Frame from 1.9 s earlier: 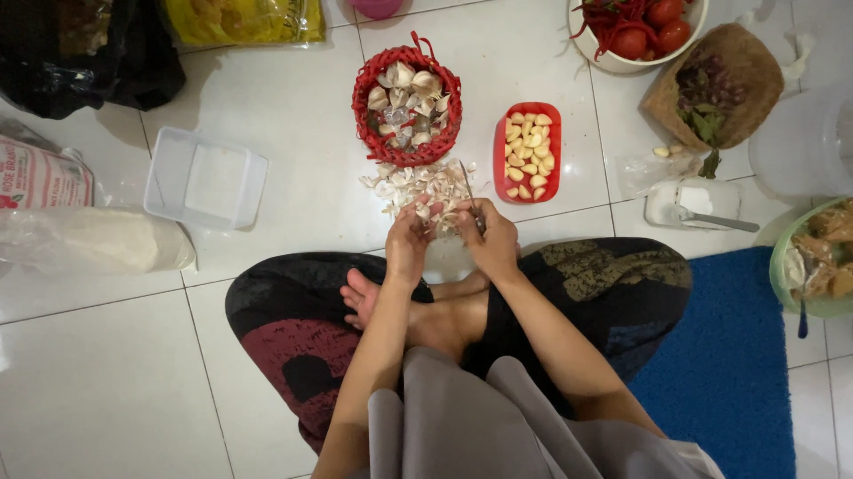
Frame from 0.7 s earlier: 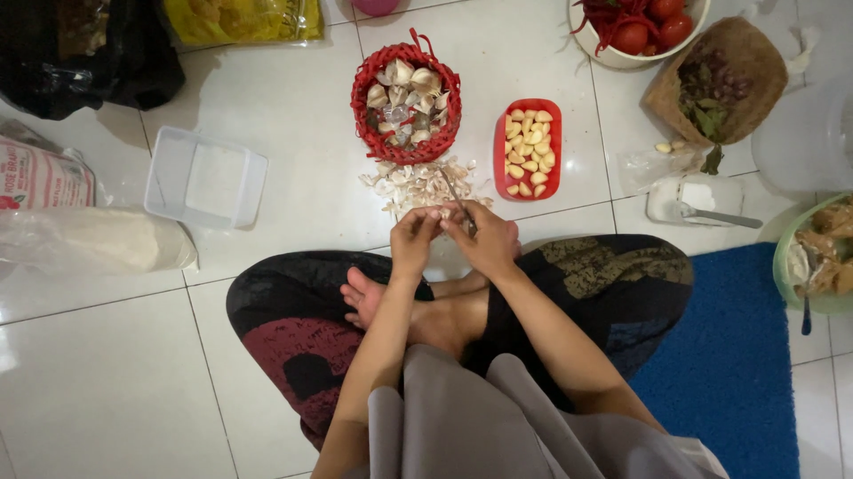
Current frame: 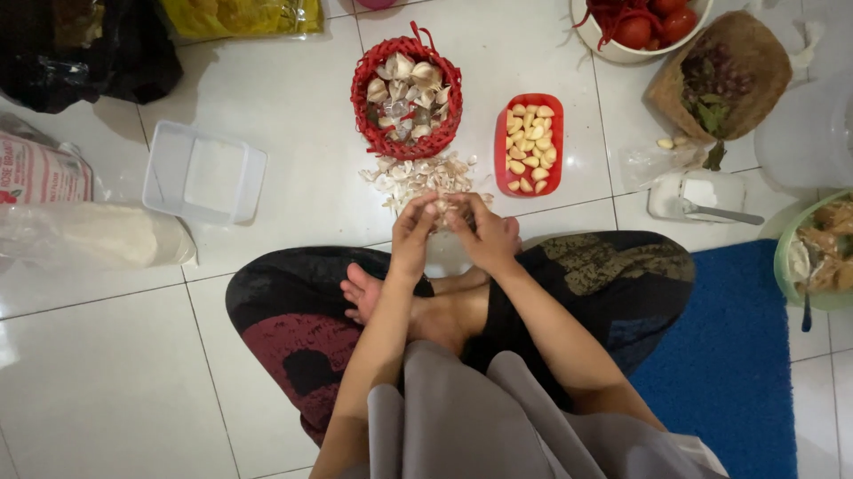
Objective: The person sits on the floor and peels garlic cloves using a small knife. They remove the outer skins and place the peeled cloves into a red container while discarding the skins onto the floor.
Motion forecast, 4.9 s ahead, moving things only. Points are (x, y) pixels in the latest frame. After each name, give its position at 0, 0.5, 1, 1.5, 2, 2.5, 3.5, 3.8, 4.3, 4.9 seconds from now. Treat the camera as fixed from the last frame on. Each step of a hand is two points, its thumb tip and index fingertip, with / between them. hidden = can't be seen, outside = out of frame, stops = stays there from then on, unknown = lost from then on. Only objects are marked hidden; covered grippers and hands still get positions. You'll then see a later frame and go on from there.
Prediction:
small knife: (450, 200) (435, 202) (430, 205) (429, 208) (429, 204) (438, 198) (455, 183) (463, 182) (433, 199) (434, 197)
left hand: (433, 204)/(436, 192) (434, 210)/(430, 196) (442, 212)/(436, 197) (445, 218)/(439, 209) (444, 217)/(439, 212) (448, 215)/(443, 203) (443, 211)/(439, 202) (437, 210)/(428, 197) (446, 213)/(433, 205) (445, 211)/(440, 210)
right hand: (449, 210)/(455, 200) (452, 215)/(438, 191) (450, 221)/(439, 196) (448, 225)/(447, 204) (444, 220)/(455, 213) (453, 214)/(457, 214) (466, 203)/(463, 190) (466, 205)/(462, 179) (449, 214)/(444, 197) (453, 213)/(442, 196)

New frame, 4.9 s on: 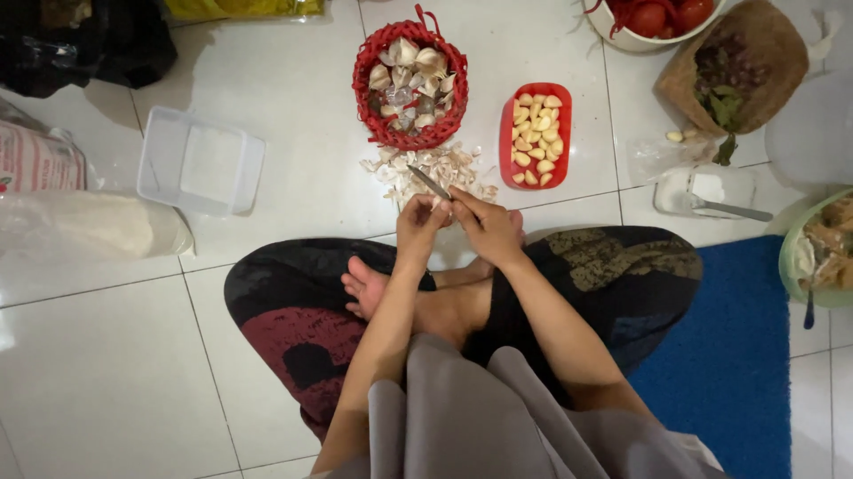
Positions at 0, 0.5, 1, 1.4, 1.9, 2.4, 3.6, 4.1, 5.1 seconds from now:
small knife: (436, 188) (436, 189) (449, 187) (459, 185) (472, 182) (459, 186) (489, 156) (505, 143) (524, 122)
garlic clove: (437, 201) (440, 203) (441, 197) (418, 196) (420, 192) (453, 200) hidden hidden hidden
red plastic container of peeled garlic: (536, 136) (536, 136) (536, 136) (536, 136) (536, 136) (536, 136) (536, 136) (536, 136) (553, 110)
pile of garlic skins: (428, 174) (428, 174) (428, 174) (428, 174) (428, 174) (428, 174) (446, 187) (456, 191) (456, 183)
left hand: (447, 202)/(442, 201) (426, 193)/(432, 199) (439, 199)/(442, 188) (409, 193)/(416, 185) (413, 196)/(421, 179) (446, 203)/(453, 197) (397, 162)/(381, 146) (433, 166)/(421, 135) (428, 180)/(420, 157)
right hand: (455, 204)/(444, 186) (455, 205)/(449, 189) (459, 193)/(449, 182) (483, 178)/(477, 180) (457, 204)/(466, 201) (446, 205)/(458, 190) (492, 189)/(495, 164) (498, 177)/(508, 153) (537, 176)/(544, 145)

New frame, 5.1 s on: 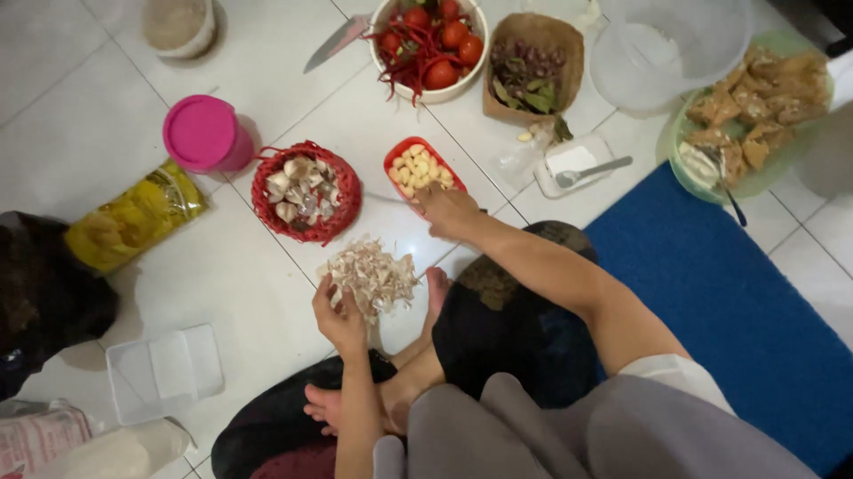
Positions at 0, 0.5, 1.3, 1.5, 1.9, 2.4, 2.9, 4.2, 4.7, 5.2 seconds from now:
small knife: (396, 201) (443, 128) (388, 191) (368, 185) (354, 201) (389, 195) (383, 191) (330, 273) (331, 286) (332, 314)
red plastic container of peeled garlic: (422, 174) (418, 139) stops
red woven basket of garlic: (307, 192) (307, 192) (307, 192) (307, 192) (307, 192) (314, 216) (320, 229) (302, 232) (264, 199) (264, 199)
left hand: (344, 289)/(326, 275) (346, 287)/(330, 276) (337, 286)/(322, 276) (338, 286)/(323, 277) (344, 284)/(329, 272) (339, 229)/(332, 245) (317, 213)/(314, 212) (332, 307)/(332, 297) (344, 298)/(334, 285) (353, 303)/(345, 298)
right hand: (433, 234)/(424, 208) (455, 158)/(463, 152) (417, 219)/(397, 191) (401, 212)/(377, 187) (392, 221)/(371, 206) (412, 215)/(394, 191) (405, 223)/(392, 192) (351, 294)/(367, 282) (359, 297)/(338, 275) (358, 324)/(339, 301)

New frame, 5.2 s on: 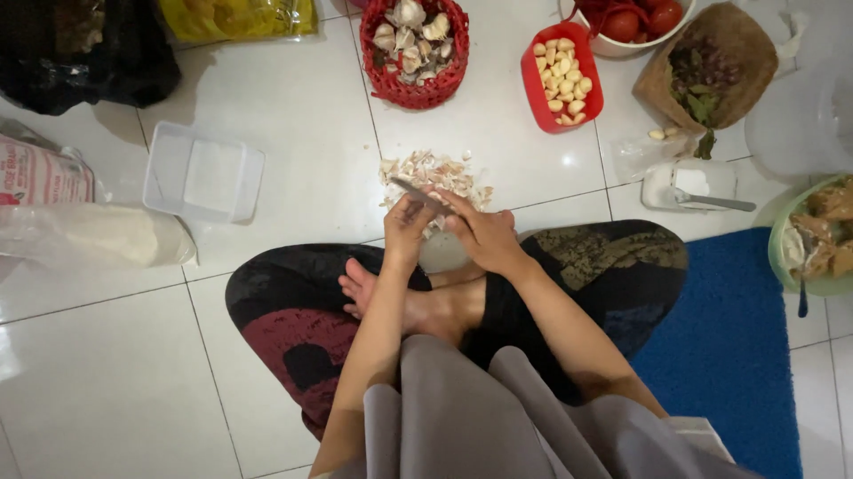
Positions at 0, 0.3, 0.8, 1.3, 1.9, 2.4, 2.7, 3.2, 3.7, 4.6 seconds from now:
small knife: (425, 198) (424, 194) (423, 192) (428, 188) (426, 191) (437, 192) (428, 189) (439, 180) (439, 179) (429, 181)
right hand: (448, 220)/(436, 190) (449, 219)/(438, 190) (445, 217)/(441, 198) (443, 212)/(444, 206) (439, 213)/(441, 204) (449, 204)/(444, 205) (440, 211)/(440, 202) (454, 199)/(452, 211) (457, 199)/(449, 195) (448, 206)/(446, 199)

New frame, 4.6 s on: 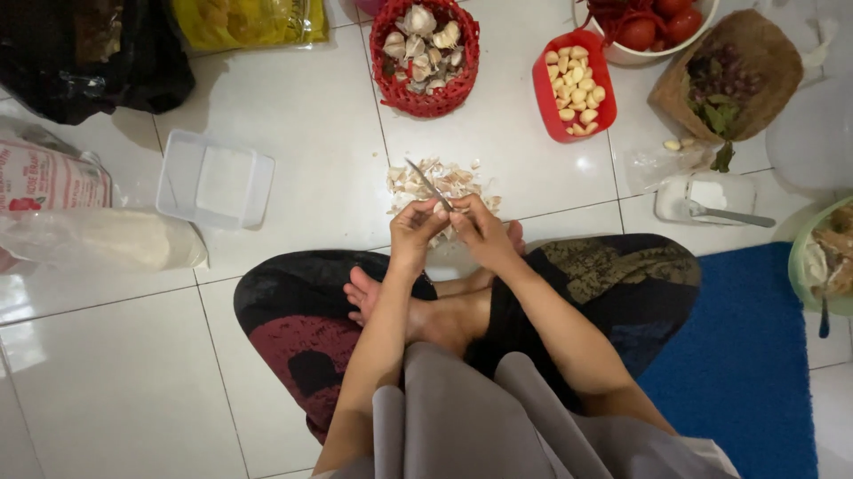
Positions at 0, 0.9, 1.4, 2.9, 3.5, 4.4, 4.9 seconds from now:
small knife: (435, 190) (455, 192) (445, 192) (454, 178) (430, 196) stops
left hand: (448, 212)/(440, 203) (450, 213)/(448, 200) (427, 200)/(426, 190) (442, 203)/(439, 185) (438, 204)/(433, 190) stops
right hand: (452, 215)/(451, 208) (466, 199)/(460, 194) (460, 215)/(446, 188) (465, 200)/(459, 192) (449, 221)/(440, 195) (452, 214)/(444, 191) (447, 213)/(437, 191)

